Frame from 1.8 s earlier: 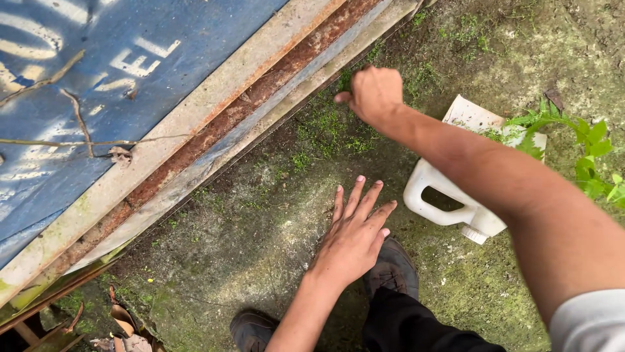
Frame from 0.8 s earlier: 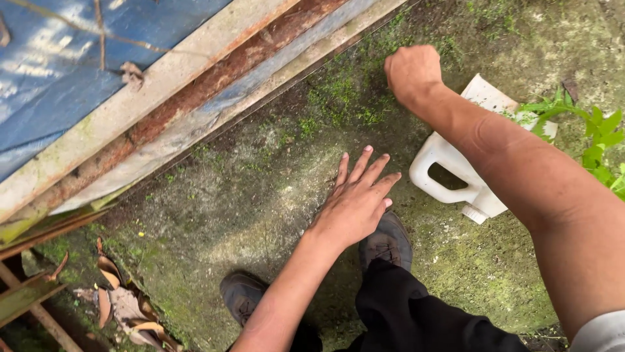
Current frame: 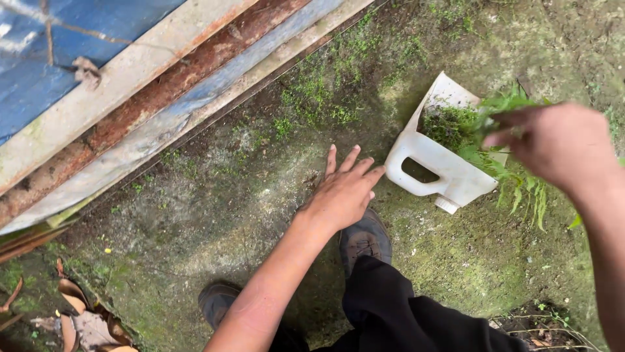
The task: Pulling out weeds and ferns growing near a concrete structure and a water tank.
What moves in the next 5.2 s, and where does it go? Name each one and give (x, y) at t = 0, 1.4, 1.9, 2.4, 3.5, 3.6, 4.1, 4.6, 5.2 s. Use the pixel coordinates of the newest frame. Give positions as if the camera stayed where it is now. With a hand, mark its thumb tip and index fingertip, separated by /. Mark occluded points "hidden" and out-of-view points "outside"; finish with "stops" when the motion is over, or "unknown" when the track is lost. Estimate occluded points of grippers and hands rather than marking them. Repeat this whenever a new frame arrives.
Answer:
left hand: (369, 194)/(380, 167) (338, 198)/(348, 174) (332, 137)/(342, 137) (341, 139)/(337, 135) (146, 247)/(152, 246) (146, 254)/(163, 237) (168, 240)/(169, 230) (164, 219)/(173, 207) (203, 225)/(214, 207)
right hand: (491, 144)/(495, 130) (403, 56)/(419, 51) unknown

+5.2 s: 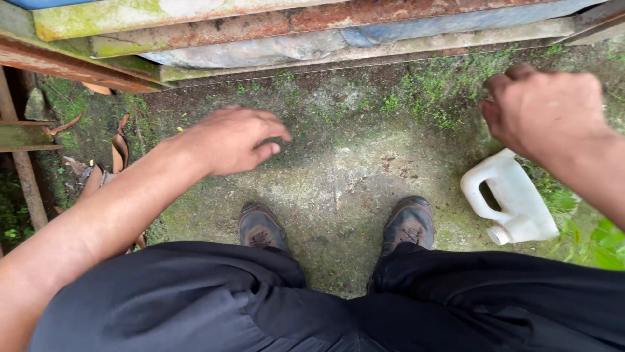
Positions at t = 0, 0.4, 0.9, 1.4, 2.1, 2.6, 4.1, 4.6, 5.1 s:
clump of small green weeds: (428, 91) (428, 91) (428, 91) (428, 91) (428, 91) (480, 70) hidden hidden hidden
left hand: (268, 146)/(281, 134) (248, 158)/(255, 146) (235, 201)/(247, 194) (249, 182)/(261, 175) (241, 179)/(263, 175) (244, 181)/(262, 175) (245, 211)/(242, 210) (203, 253)/(198, 252) (223, 205)/(213, 207)
right hand: (483, 110)/(510, 99) (422, 141)/(424, 125) (387, 106)/(387, 97) (460, 65)/(458, 66) (454, 81)/(453, 84) (456, 80)/(455, 76) (454, 105)/(465, 90) (448, 98)/(454, 99) (420, 132)/(437, 127)

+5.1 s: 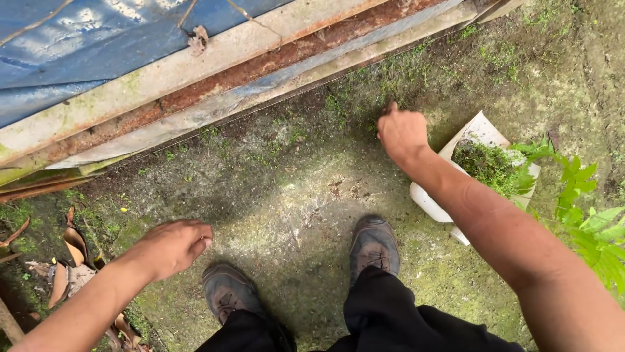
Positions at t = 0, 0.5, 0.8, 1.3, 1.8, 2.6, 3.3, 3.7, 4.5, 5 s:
left hand: (208, 243)/(200, 247) (206, 247)/(196, 252) (207, 251)/(200, 253) (209, 246)/(204, 251) (211, 253)/(209, 248) (198, 298)/(197, 294) (199, 279)/(196, 277) (198, 281)/(197, 276) (187, 271)/(186, 268) (186, 250)/(198, 241)
right hand: (381, 134)/(397, 126) (392, 107)/(397, 99) (395, 97)/(396, 98) (346, 106)/(347, 104) (498, 114)/(496, 114) (408, 59)/(421, 21) (407, 59)/(407, 52) (402, 52)/(415, 51) (350, 97)/(355, 101) (318, 133)/(298, 119)

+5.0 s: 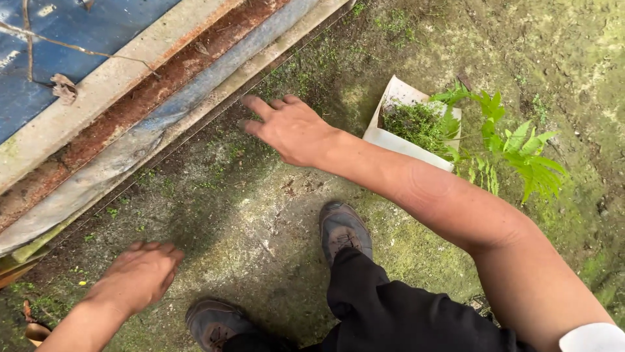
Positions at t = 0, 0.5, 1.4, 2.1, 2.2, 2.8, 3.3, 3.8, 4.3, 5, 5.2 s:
left hand: (168, 269)/(180, 259) (320, 233)/(388, 219) (314, 228)/(373, 198) (156, 283)/(156, 283) (166, 283)/(163, 281) (175, 279)/(172, 277) (172, 286)/(169, 286) (168, 278)/(167, 275) (170, 280)/(167, 281) stops
right hand: (277, 140)/(256, 129) (272, 147)/(279, 150) (278, 149)/(283, 150) (380, 57)/(381, 52) (373, 56)/(378, 45) (332, 78)/(350, 72) (324, 136)/(318, 126) (356, 102)/(373, 101) (358, 93)/(363, 91) (332, 95)/(327, 89) (321, 86)/(330, 84)

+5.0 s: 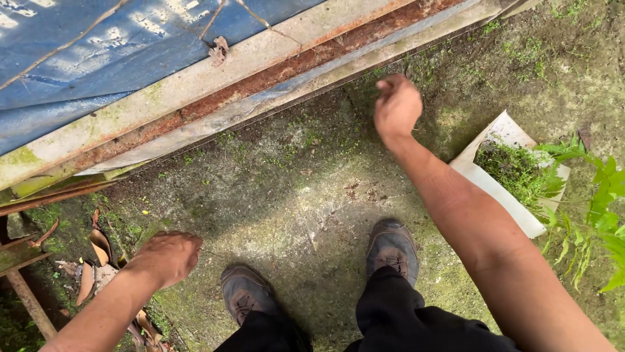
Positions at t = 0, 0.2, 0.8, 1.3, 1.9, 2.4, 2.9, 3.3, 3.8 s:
left hand: (193, 253)/(191, 251) (194, 254)/(192, 255) (196, 253)/(195, 251) (194, 253)/(192, 252) (191, 244)/(191, 240) (178, 236)/(178, 236) (186, 231)/(185, 230) (177, 247)/(179, 242) (174, 256)/(170, 253)
right hand: (383, 95)/(378, 87) (374, 84)/(384, 83) (408, 65)/(410, 71) (421, 60)/(426, 55) (372, 126)/(370, 120) (391, 135)/(408, 141) (393, 128)/(396, 129) (343, 156)/(331, 153) (399, 113)/(388, 106)

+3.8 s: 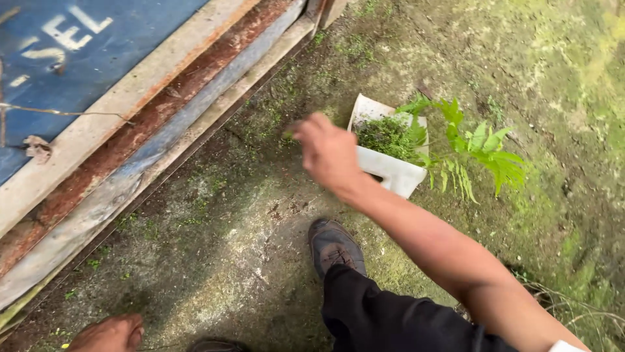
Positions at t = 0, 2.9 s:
left hand: (137, 335)/(133, 333) outside
right hand: (304, 133)/(293, 129) (427, 21)/(423, 31)

